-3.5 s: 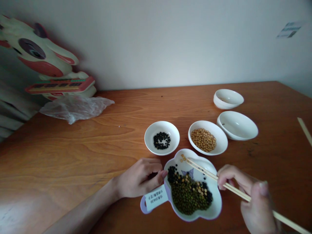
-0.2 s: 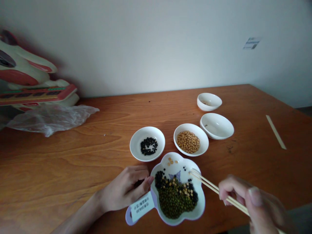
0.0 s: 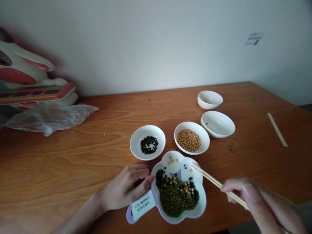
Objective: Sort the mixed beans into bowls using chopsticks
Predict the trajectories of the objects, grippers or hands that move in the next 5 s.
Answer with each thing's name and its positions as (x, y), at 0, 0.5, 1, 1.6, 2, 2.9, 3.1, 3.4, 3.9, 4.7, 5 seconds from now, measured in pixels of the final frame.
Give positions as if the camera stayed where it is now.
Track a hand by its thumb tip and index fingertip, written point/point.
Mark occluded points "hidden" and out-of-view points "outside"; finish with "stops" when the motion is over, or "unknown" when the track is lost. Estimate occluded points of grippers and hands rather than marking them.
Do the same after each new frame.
pair of wooden chopsticks: hidden hidden hidden (244, 200) (242, 195) (243, 173) (243, 168) (223, 186) (216, 180) (213, 180) (212, 178)

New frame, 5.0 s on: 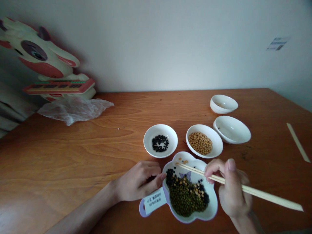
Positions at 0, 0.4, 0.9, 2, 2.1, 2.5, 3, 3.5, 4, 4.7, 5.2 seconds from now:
pair of wooden chopsticks: (227, 183) (257, 164) (240, 200) (240, 192) (239, 190) (241, 197) (239, 195) (231, 191) (226, 189) stops
right hand: (229, 164)/(206, 182) outside/(263, 169) (266, 196)/(223, 198) (251, 177)/(226, 194) (244, 172)/(223, 190) (259, 184)/(225, 197) (253, 184)/(221, 193) (257, 186)/(214, 186) (233, 177)/(208, 186) (239, 177)/(208, 186) (240, 177)/(208, 187)

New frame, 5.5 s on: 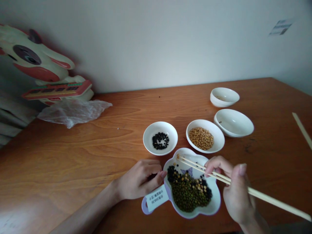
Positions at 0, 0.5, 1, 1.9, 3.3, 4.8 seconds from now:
pair of wooden chopsticks: (231, 182) (229, 186) (233, 184) (230, 195) (228, 195) (235, 190)
right hand: (247, 170)/(209, 180) (247, 178)/(210, 182) (253, 173)/(215, 184) (247, 186)/(211, 193) (235, 183)/(209, 194) (238, 174)/(216, 187)

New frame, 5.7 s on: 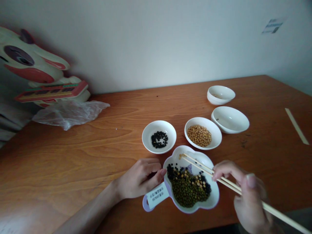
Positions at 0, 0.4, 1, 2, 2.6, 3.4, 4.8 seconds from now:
pair of wooden chopsticks: (233, 186) (232, 183) (229, 178) (230, 175) (259, 162) (227, 186) (234, 188)
right hand: (246, 176)/(216, 182) (240, 169)/(214, 178) (240, 165)/(209, 175) (238, 160)/(210, 174) outside/(252, 160) (226, 170)/(207, 182) (254, 180)/(219, 186)

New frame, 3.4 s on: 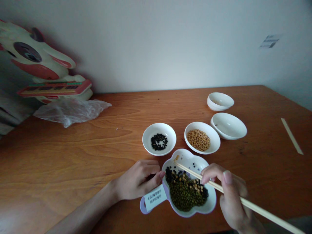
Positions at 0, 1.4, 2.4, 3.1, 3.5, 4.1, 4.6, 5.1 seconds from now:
pair of wooden chopsticks: (224, 190) (231, 193) (224, 189) (224, 192) (233, 189) (232, 191) (238, 193) (232, 188)
right hand: (224, 175)/(205, 186) (251, 186)/(216, 191) (229, 174)/(206, 185) (218, 179)/(204, 185) (239, 176)/(213, 186) (239, 179)/(210, 186) (269, 188)/(228, 196) (237, 173)/(215, 184)

